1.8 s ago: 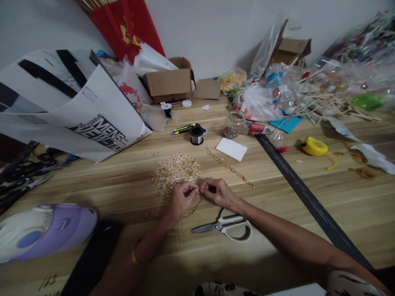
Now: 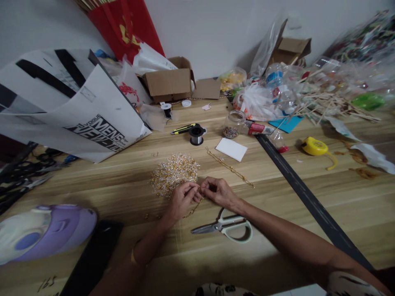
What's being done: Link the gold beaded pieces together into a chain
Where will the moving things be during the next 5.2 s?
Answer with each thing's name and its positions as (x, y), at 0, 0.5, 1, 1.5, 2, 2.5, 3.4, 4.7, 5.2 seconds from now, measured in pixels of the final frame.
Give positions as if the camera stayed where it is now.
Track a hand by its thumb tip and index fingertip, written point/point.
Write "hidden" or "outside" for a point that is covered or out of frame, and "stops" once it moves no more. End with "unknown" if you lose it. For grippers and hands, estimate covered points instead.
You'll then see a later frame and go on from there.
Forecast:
gold beaded chain: (194, 208) (194, 209) (193, 211) (193, 210) (193, 210) (194, 210) (200, 196) (194, 207) (193, 208)
left hand: (199, 188)/(200, 190) (201, 189)/(199, 191) (202, 190)/(199, 193) (199, 187)/(197, 191) (200, 188)/(200, 191) (201, 190)/(199, 191) (196, 199)/(197, 201) (196, 196)/(197, 200) (194, 194)/(193, 199)

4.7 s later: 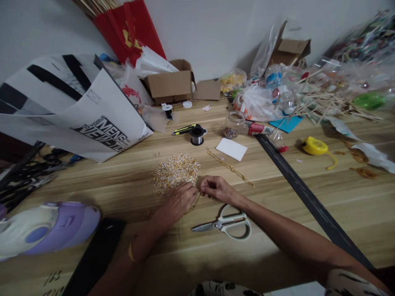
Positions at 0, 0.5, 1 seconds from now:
left hand: (197, 194)/(197, 198) (195, 193)/(193, 198) (188, 185)/(188, 189)

